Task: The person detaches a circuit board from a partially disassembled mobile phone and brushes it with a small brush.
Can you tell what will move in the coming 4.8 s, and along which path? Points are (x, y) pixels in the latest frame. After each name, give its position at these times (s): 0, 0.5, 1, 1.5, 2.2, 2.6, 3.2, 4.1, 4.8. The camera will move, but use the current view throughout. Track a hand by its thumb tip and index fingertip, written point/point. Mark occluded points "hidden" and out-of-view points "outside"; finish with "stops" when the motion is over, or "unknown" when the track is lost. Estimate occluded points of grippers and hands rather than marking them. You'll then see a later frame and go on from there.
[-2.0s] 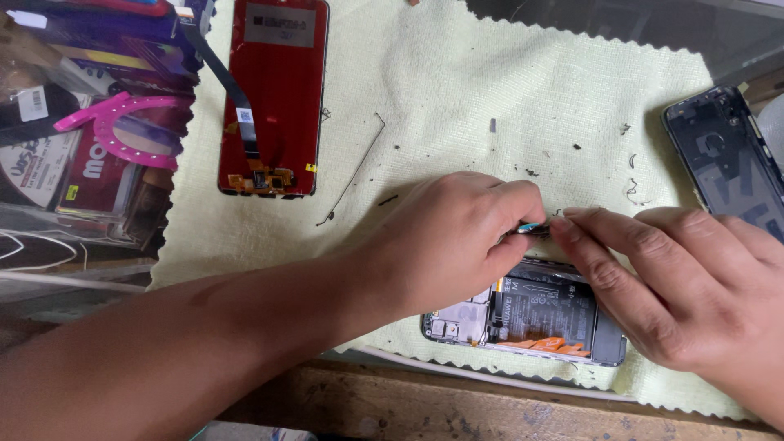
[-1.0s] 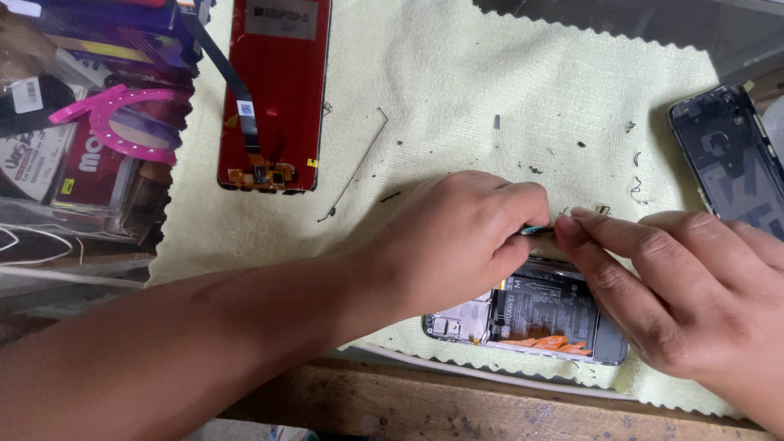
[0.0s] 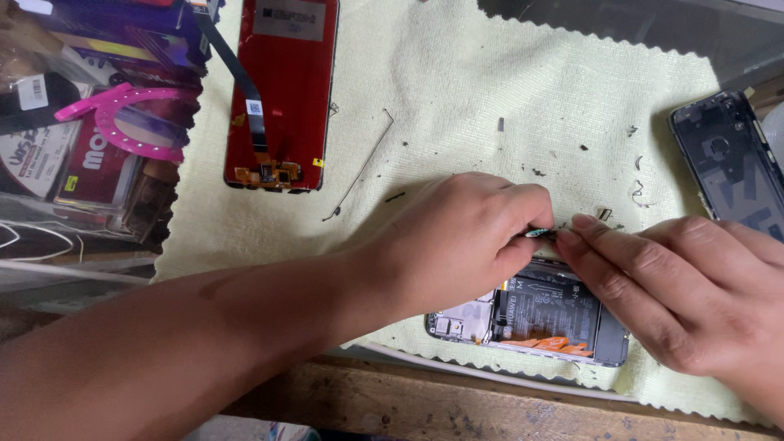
right hand: (605, 266)/(562, 235) (602, 262)/(564, 239) (597, 254)/(568, 242) (598, 261)/(569, 241) (591, 245)/(576, 223) (592, 241)/(577, 218) (608, 254)/(574, 227) (605, 253)/(574, 241) (602, 255)/(580, 238)

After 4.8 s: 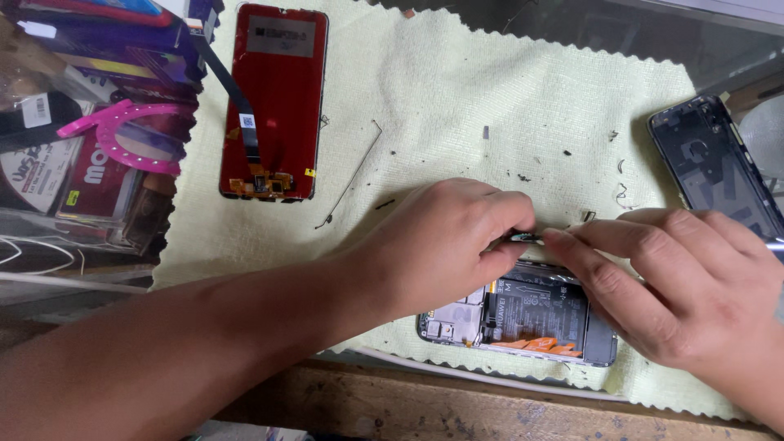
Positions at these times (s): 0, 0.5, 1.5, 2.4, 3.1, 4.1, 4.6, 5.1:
right hand: (582, 254)/(560, 237) (566, 244)/(564, 237) (589, 257)/(555, 239) (565, 262)/(575, 262) (566, 250)/(574, 244) (575, 246)/(578, 240) (570, 251)/(573, 254) (580, 271)/(559, 254)

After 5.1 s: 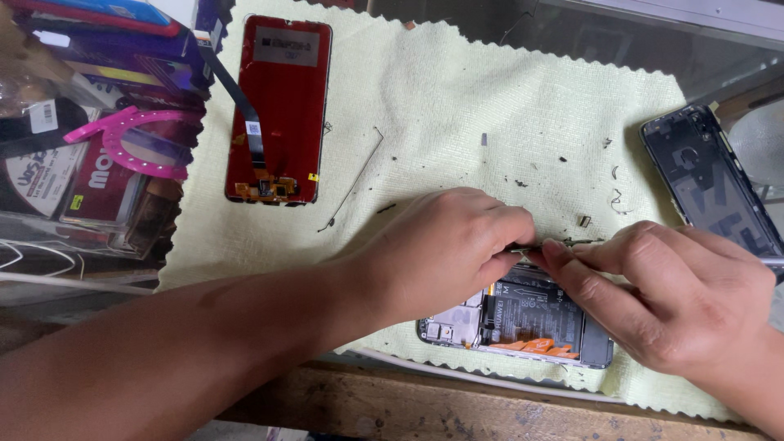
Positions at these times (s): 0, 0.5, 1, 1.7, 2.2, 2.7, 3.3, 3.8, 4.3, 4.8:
small teal circuit board: (527, 249) (528, 251) (532, 250) (541, 242) (557, 232) (533, 231) (532, 234) (554, 240) (548, 236) (549, 235)
thin silver metal tool: (662, 254) (658, 256) (657, 260) hidden hidden (771, 227) (725, 226) hidden hidden hidden
left hand: (513, 259)/(519, 247) (512, 258)/(517, 243) (511, 256)/(516, 243) (517, 248)/(515, 239) (524, 239)/(530, 225) (521, 245)/(527, 223) (522, 246)/(527, 223) (523, 245)/(531, 228) (521, 245)/(527, 231) (526, 236)/(533, 224)
right hand: (576, 274)/(556, 258) (593, 279)/(560, 264) (572, 272)/(577, 272) (606, 286)/(600, 261) (691, 174)/(721, 187) (592, 250)/(560, 225) (569, 239)/(576, 222) (680, 200)/(700, 180) (645, 209)/(649, 196) (630, 237)/(625, 222)

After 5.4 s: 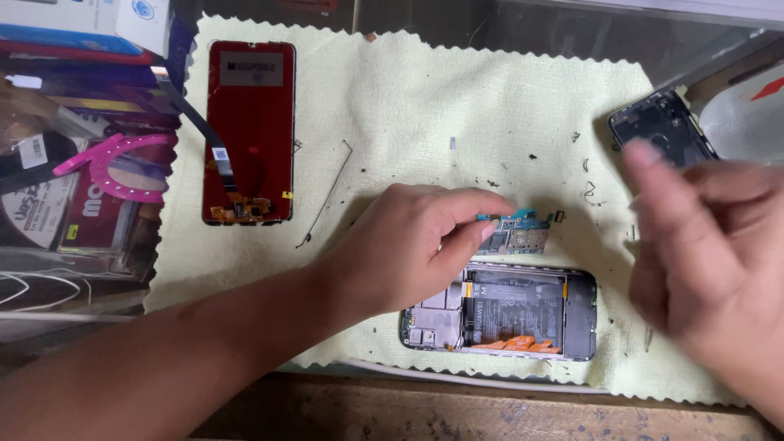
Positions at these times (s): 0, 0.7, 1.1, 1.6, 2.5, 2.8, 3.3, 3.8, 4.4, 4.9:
small teal circuit board: (513, 234) (510, 238) (506, 231) (507, 219) stops
thin silver metal tool: hidden (633, 234) (613, 231) (614, 223) (610, 217) (608, 220) (610, 219) (609, 218) (612, 218) (614, 214)
left hand: (484, 230)/(507, 216) (488, 262)/(513, 215) (487, 261)/(508, 217) (491, 258)/(506, 217) stops
right hand: (632, 230)/(618, 169) (582, 250)/(539, 224) (558, 252)/(515, 235) (548, 245)/(523, 228) (545, 243)/(524, 228) (541, 241)/(520, 223) (545, 248)/(519, 233) (545, 246)/(516, 231) stops

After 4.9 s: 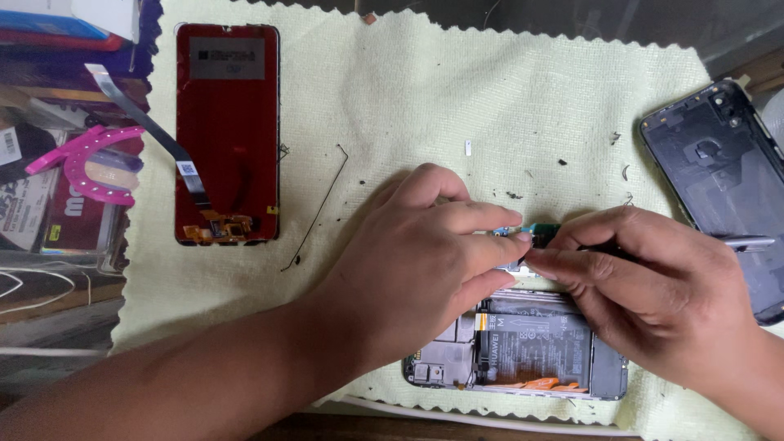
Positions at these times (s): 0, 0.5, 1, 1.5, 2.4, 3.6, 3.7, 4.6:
small teal circuit board: (524, 244) (522, 245) (523, 244) (525, 245) (525, 245) (538, 255) (539, 257) (529, 261)
left hand: (506, 292)/(519, 250) (503, 292)/(519, 250) (507, 292)/(520, 250) (505, 293)/(522, 251) (507, 292)/(522, 253) (506, 291)/(514, 252) (509, 292)/(518, 248) (494, 288)/(517, 234)
right hand: (569, 274)/(536, 254) (566, 273)/(535, 255) (569, 274)/(536, 254) (565, 273)/(534, 255) (567, 275)/(535, 255) (666, 234)/(691, 192) (735, 199)/(770, 153) (761, 362)/(755, 341)

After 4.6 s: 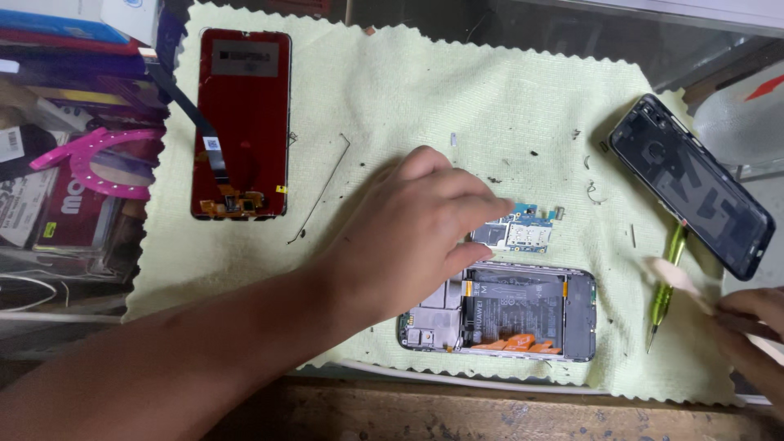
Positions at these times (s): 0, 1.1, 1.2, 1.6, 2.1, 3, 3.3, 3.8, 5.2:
pale pink toothbrush: (717, 309) (604, 259) (571, 258) (580, 237) (665, 262) (716, 264) stops
right hand: (714, 339)/(709, 320) (637, 277)/(600, 243) (622, 279)/(586, 242) (625, 269)/(586, 237) (680, 262)/(664, 233) (544, 242)/(522, 226) (544, 247)/(516, 225) (535, 245)/(514, 225) (534, 248)/(507, 228)

